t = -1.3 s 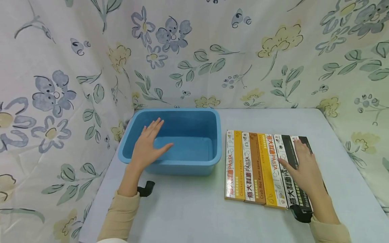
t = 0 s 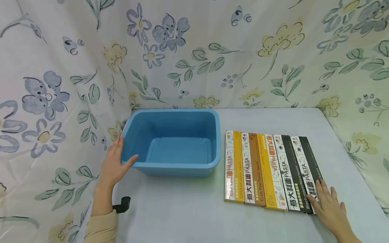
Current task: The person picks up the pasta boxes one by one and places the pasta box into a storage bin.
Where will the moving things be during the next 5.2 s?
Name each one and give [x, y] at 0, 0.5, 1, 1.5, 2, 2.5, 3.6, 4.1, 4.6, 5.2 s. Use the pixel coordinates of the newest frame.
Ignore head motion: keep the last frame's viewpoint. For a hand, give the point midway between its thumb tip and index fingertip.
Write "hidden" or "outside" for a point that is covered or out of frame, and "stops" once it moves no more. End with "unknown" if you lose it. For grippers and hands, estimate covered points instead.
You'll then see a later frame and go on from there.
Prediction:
black and white pasta box: [309, 173] [311, 172] [313, 172] [316, 168] [310, 155] [282, 143] [220, 138] [197, 141] [179, 144] [171, 150]
right hand: [316, 187] [322, 195] [327, 204] [337, 200] [333, 183] [308, 169] [251, 148] [226, 144] [203, 140] [184, 145]

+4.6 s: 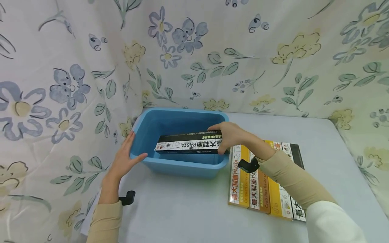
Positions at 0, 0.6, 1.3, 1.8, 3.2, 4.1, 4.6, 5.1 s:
black and white pasta box: [190, 143] [181, 148] [177, 150] [183, 157] stops
right hand: [213, 141] [194, 144] [186, 147] [196, 156] [274, 134] [311, 184] [309, 199] [311, 202]

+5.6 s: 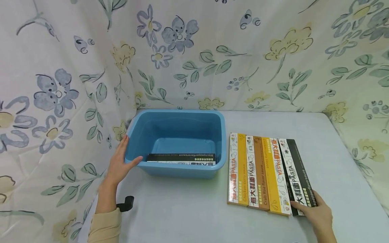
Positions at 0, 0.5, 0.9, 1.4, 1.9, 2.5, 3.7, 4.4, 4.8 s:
black and white pasta box: [297, 173] [297, 170] [298, 166] [297, 160] [293, 153] [280, 147] [237, 134] [218, 132] [211, 133]
right hand: [306, 197] [306, 192] [307, 188] [306, 181] [305, 174] [295, 170] [256, 152] [239, 147] [233, 145]

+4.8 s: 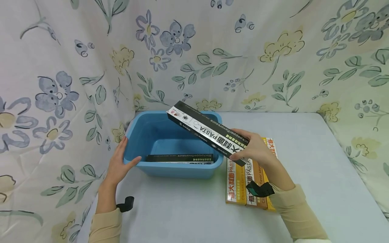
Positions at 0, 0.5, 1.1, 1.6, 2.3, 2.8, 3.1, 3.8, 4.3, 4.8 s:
black and white pasta box: [209, 132] [198, 131] [183, 133] [180, 135] [175, 135] [174, 139] [175, 139] [179, 142] [182, 147] [182, 147]
right hand: [230, 144] [221, 139] [204, 134] [194, 133] [184, 131] [182, 134] [182, 136] [192, 139] [182, 131] [182, 117]

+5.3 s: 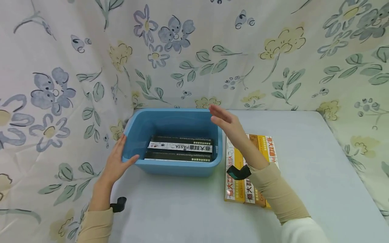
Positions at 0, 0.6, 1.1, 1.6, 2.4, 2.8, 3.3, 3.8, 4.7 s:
yellow and white pasta box: [270, 157] [270, 157] [270, 157] [270, 157] [273, 166] [275, 165] [276, 164] [278, 161] [279, 151]
right hand: [212, 111] [247, 132] [263, 160] [272, 184] [278, 195] [283, 192] [282, 190] [287, 187] [293, 177]

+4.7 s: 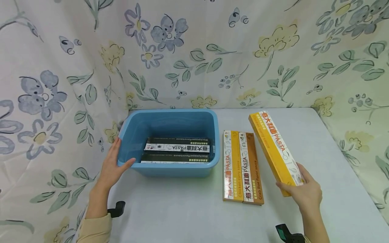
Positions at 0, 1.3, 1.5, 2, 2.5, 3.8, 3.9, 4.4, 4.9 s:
yellow and white pasta box: [277, 151] [240, 145] [234, 145] [216, 142] [206, 143] [185, 139] [185, 139] [179, 141] [174, 145]
right hand: [291, 175] [262, 164] [257, 162] [244, 152] [234, 150] [209, 140] [208, 141] [197, 140] [189, 142]

